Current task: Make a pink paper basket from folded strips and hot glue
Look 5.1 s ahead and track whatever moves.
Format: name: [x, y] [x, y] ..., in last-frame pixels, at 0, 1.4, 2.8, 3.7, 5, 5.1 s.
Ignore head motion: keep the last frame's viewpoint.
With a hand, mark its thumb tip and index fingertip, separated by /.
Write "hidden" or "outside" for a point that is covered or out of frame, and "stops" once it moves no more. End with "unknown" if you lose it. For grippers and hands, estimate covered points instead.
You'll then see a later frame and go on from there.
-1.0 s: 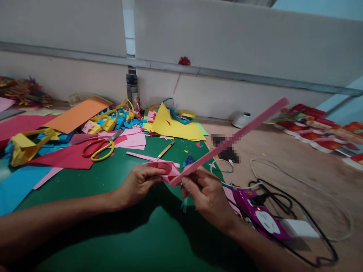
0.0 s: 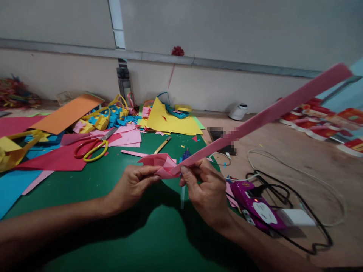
pink folded paper basket: [161, 165] [166, 179] [164, 181] [159, 184] [153, 197] [153, 197]
long pink paper strip: [258, 122] [240, 120] [264, 136] [276, 151] [164, 227] [163, 228]
left hand: [162, 177]/[169, 171] [171, 176]/[169, 181] [174, 174]/[169, 178] [168, 174]/[153, 189] [174, 168]/[169, 182] [173, 168]/[168, 181]
right hand: [181, 165]/[182, 170] [179, 167]/[179, 180] [175, 169]/[172, 172] [174, 172]/[170, 173] [179, 176]/[166, 169] [178, 176]/[165, 169]

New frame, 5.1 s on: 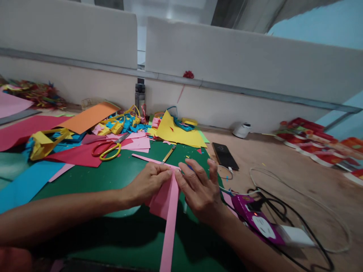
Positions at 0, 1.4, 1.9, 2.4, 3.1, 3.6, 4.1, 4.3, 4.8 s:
pink folded paper basket: [162, 195] [167, 178] [177, 181] [163, 161] [159, 166] [160, 168] [159, 167] [151, 157] [110, 100]
long pink paper strip: [170, 221] [145, 211] [173, 218] [176, 182] [165, 179] [168, 184] [165, 184] [160, 180] [127, 116]
left hand: [182, 171]/[177, 183] [174, 159]/[168, 169] [181, 164]/[178, 172] [154, 150]/[162, 159] [163, 174]/[165, 174] [164, 173]/[164, 174] [164, 175]/[161, 174] [155, 165]/[152, 165] [117, 111]/[116, 110]
right hand: [185, 180]/[174, 173] [182, 183]/[171, 175] [182, 168]/[184, 175] [180, 173]/[191, 192] [170, 184]/[177, 201] [170, 185]/[179, 201] [169, 188]/[177, 204] [168, 191]/[176, 205] [169, 170]/[176, 179]

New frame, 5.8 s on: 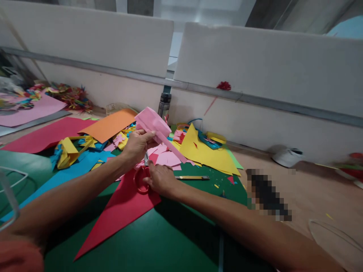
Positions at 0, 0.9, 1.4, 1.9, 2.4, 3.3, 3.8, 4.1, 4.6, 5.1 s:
pink folded paper basket: [153, 125] [164, 133] [195, 160] [199, 172] [201, 176] stops
long pink paper strip: [166, 141] [169, 162] [187, 190] [190, 201] [191, 204] [191, 202] [194, 181] [194, 179] stops
red and yellow scissors: [144, 172] [223, 179] [277, 264] [258, 252] [250, 247] [248, 245] [246, 245] [248, 246] [256, 248] [253, 247]
left hand: [158, 131]/[155, 133] [164, 142]/[162, 140] [187, 166]/[187, 158] [193, 181]/[189, 179] [193, 185]/[190, 182] [191, 183]/[190, 184] [191, 183]/[188, 184] [189, 180]/[187, 182] [191, 182]/[190, 184] [191, 182]/[189, 183]
right hand: [145, 176]/[148, 167] [211, 187]/[204, 172] outside/[252, 251] [237, 267]/[233, 241] [230, 265]/[232, 244] [229, 263]/[226, 237] [228, 263]/[235, 246] outside/[232, 242] [232, 266]/[240, 240] [228, 260]/[234, 239]

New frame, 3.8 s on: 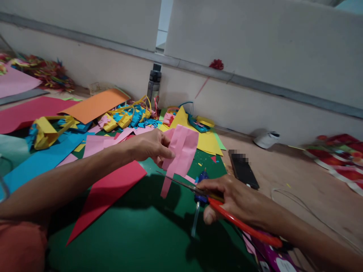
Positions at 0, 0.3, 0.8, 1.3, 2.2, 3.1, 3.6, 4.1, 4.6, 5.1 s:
pink folded paper basket: [181, 150] [181, 149] [182, 149] [182, 149] [182, 147] [190, 145] [195, 179] [193, 181] [194, 187] [194, 187]
long pink paper strip: [175, 155] [175, 153] [177, 151] [177, 151] [177, 150] [186, 148] [193, 183] [191, 185] [193, 190] [193, 191]
red and yellow scissors: [210, 199] [211, 200] [215, 198] [214, 198] [213, 197] [145, 188] stops
left hand: [173, 157]/[169, 157] [172, 155]/[169, 155] [173, 156]/[171, 156] [173, 156]/[170, 156] [174, 154]/[170, 154] [190, 155]/[185, 151] [195, 193]/[190, 186] [192, 193]/[189, 186] [198, 199]/[194, 192] [199, 199]/[194, 195]
right hand: [198, 218]/[207, 206] [207, 227]/[205, 204] [200, 219]/[211, 201] [198, 216]/[207, 201] [199, 213]/[209, 203] [187, 165]/[183, 163] [218, 215]/[204, 201] [213, 222]/[199, 202] [210, 224]/[199, 204] [207, 227]/[196, 207]

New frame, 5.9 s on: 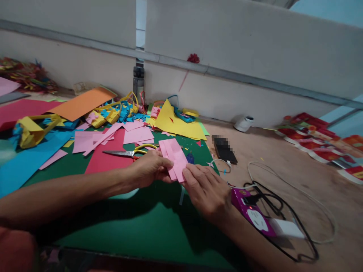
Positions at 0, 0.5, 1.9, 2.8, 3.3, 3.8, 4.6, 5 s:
pink folded paper basket: [174, 159] [179, 159] [181, 170] [173, 182] [176, 186] [178, 186] [178, 192] [179, 191]
long pink paper strip: [174, 162] [176, 162] [186, 167] [184, 176] [187, 178] [188, 182] [192, 187] [191, 185]
left hand: [178, 167]/[179, 162] [181, 164]/[185, 158] [170, 150]/[168, 148] [174, 164]/[180, 161] [176, 163]/[181, 164] [178, 168]/[188, 166] [181, 176]/[197, 175] [183, 173]/[193, 173]
right hand: [185, 180]/[180, 172] [187, 175]/[187, 156] [209, 197]/[192, 183] [201, 194]/[189, 186] [207, 199]/[194, 187] [208, 201]/[193, 189] [212, 202]/[195, 190] [208, 194]/[197, 183]

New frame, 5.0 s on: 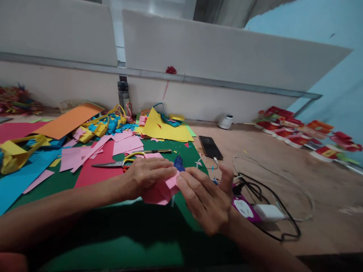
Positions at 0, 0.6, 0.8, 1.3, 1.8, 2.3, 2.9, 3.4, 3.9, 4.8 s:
pink folded paper basket: [162, 189] [149, 166] [146, 160] [144, 161] [149, 176] [149, 180] stops
blue hot glue gun: [179, 164] [178, 170] [179, 169] [183, 161] [176, 171] [176, 171] [176, 171] [176, 171] [176, 171] hidden
right hand: [187, 187]/[177, 179] [192, 172]/[183, 168] [193, 173]/[179, 162] [190, 168]/[185, 154] [177, 161]/[172, 157] [165, 160]/[168, 172] [167, 163]/[164, 171] [169, 166]/[162, 174] [161, 159]/[162, 166] [161, 165]/[161, 174]

